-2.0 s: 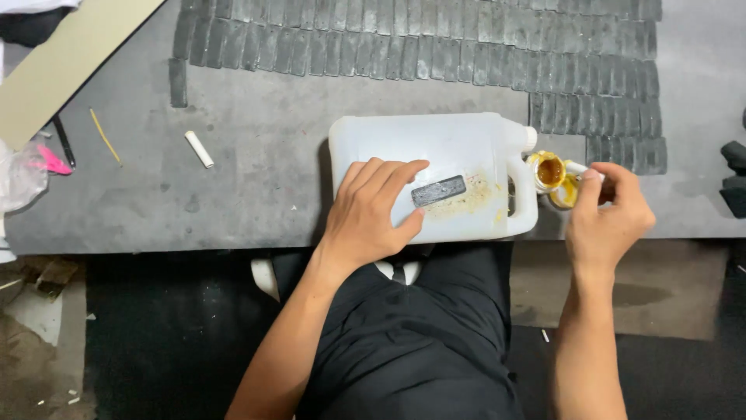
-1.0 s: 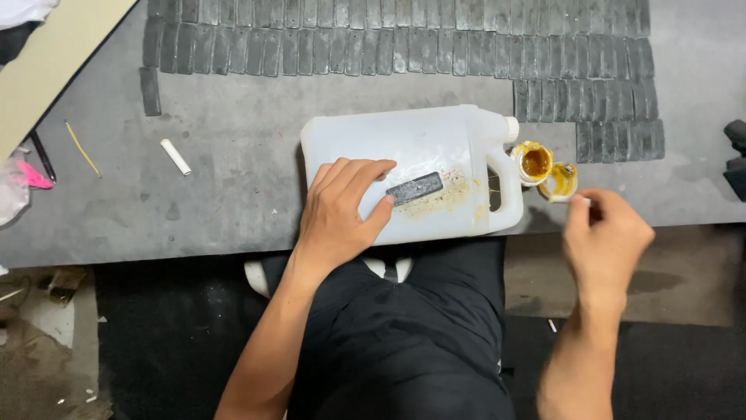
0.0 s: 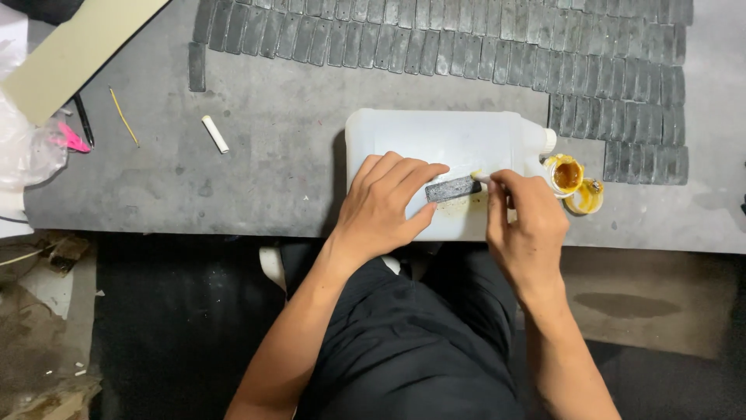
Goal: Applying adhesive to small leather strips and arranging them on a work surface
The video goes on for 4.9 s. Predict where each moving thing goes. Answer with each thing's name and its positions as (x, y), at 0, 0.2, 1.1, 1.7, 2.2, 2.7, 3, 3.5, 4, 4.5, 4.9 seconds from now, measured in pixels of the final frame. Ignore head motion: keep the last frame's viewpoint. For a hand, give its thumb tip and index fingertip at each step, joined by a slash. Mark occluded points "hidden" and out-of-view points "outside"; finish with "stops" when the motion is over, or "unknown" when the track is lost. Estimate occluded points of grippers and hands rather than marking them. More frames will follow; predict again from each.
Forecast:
white glue applicator stick: (481, 177) (484, 193) (447, 206) (465, 191) (449, 204) (486, 202) (482, 183) (527, 207) (512, 241) (600, 247) (662, 252)
left hand: (431, 205)/(444, 171) (431, 206)/(442, 173) (410, 212)/(444, 169) (407, 208)/(441, 165) (407, 208)/(439, 166) (424, 207)/(444, 170) (433, 205)/(444, 169) (432, 200)/(449, 168) stops
right hand: (499, 179)/(495, 176) (500, 195)/(496, 193) (461, 217)/(453, 214) (478, 200)/(470, 196) (460, 212)/(456, 209) (500, 209)/(498, 207) (491, 188)/(492, 185) (544, 207)/(544, 209) (533, 239)/(530, 243) (610, 245)/(600, 252) (659, 269)/(662, 262)

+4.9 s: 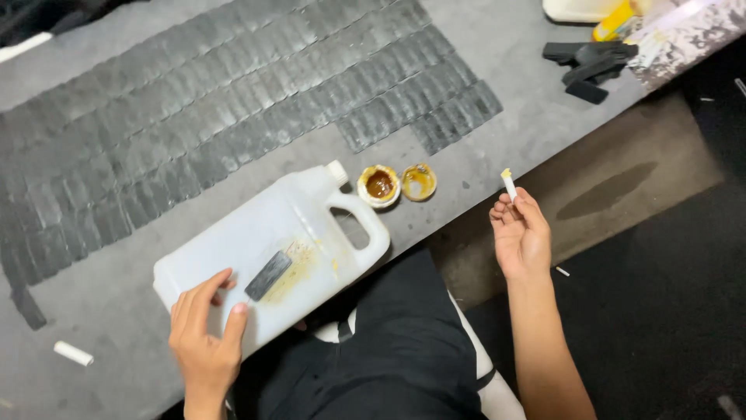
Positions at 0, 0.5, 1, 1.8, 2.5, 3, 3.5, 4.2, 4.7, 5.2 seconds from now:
white glue applicator stick: (509, 184) (656, 75) hidden hidden hidden hidden hidden hidden hidden hidden
small glue jar: (379, 186) (379, 186) (379, 186) (379, 186) (379, 186) (377, 189) (370, 189) (376, 173) (158, 396) outside
glue-stained jar lid: (420, 183) (420, 183) (420, 183) (412, 174) (374, 179) (373, 183) (365, 184) (371, 172) (142, 406) outside
right hand: (515, 201)/(517, 192) (644, 90)/(652, 93) (649, 88)/(650, 84) (409, 191)/(397, 144) (376, 200)/(358, 169) (377, 211)/(364, 167) (374, 204)/(356, 172) (386, 189)/(369, 153) (234, 367)/(185, 328) (180, 416)/(148, 387)

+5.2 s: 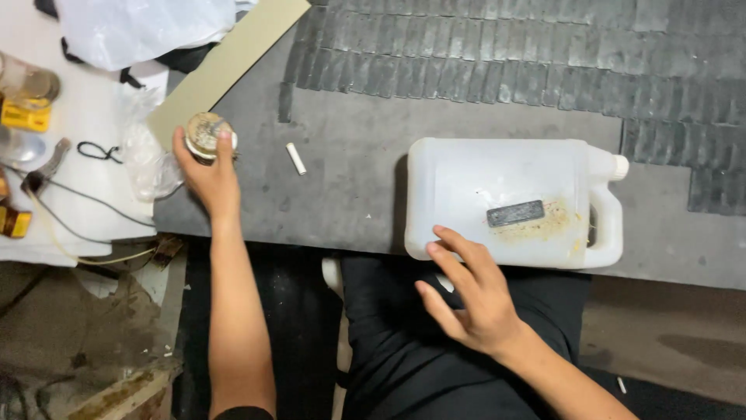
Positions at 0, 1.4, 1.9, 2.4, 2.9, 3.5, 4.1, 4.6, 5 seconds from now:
small dark leather strip: (515, 213) (547, 205) (570, 209) (676, 197) (677, 195) (678, 186) (684, 195) stops
white plastic jug with glue stains: (513, 201) (525, 202) (516, 201) (518, 201) (518, 202) (515, 204) (501, 208) (536, 232) outside
left hand: (223, 137)/(184, 132) (482, 202)/(463, 166) (471, 202)/(452, 170) (471, 198)/(455, 168) (473, 201)/(458, 168) (470, 199)/(461, 172) (426, 195)/(411, 169) (421, 185)/(420, 138) (420, 223)/(393, 192)
right hand: (424, 282)/(437, 246) (561, 219)/(584, 195) (597, 219)/(633, 201) (689, 211)/(720, 200) (693, 209)/(712, 187) (688, 203)/(706, 180) (676, 211)/(673, 197) (652, 297)/(635, 279) outside

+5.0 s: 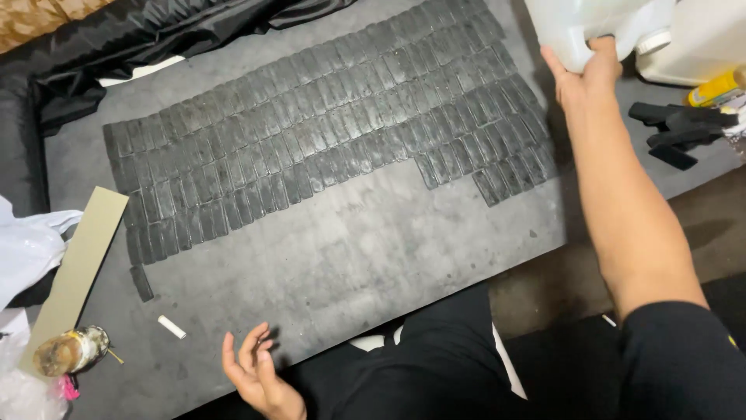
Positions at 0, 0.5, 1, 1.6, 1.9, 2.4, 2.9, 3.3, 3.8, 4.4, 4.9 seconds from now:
left hand: (261, 350)/(231, 333) (295, 321)/(283, 286) (233, 333)/(216, 296) outside/(73, 415) outside/(89, 398) (206, 339)/(194, 311) (334, 272)/(312, 244) (496, 414)/(505, 382) (237, 302)/(210, 277) (249, 298)/(235, 269) (189, 276)/(197, 270)
right hand: (591, 40)/(602, 38) (446, 168)/(449, 143) (307, 353)/(294, 307) (219, 384)/(198, 348) outside outside (482, 288)/(510, 265) (456, 254)/(468, 228) (282, 407)/(258, 378) (283, 388)/(273, 374) (233, 243)/(229, 242)

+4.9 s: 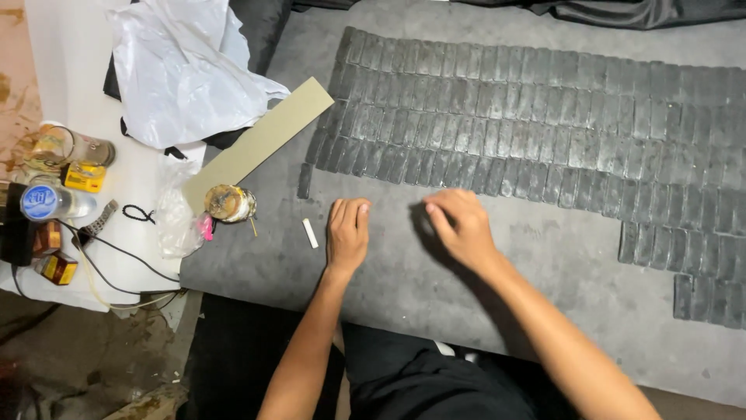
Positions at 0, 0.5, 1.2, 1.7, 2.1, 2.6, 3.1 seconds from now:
long beige board: (259, 144) (261, 144) (237, 151) (186, 104) (134, 56) stops
white plastic bag: (189, 79) (189, 79) (189, 79) (115, 65) hidden hidden hidden
right hand: (428, 205)/(422, 201) (310, 92)/(305, 58) (297, 108)/(288, 106) (236, 36)/(231, 37) (273, 32)/(278, 34) (345, 42)/(351, 23) (352, 36)/(355, 29)

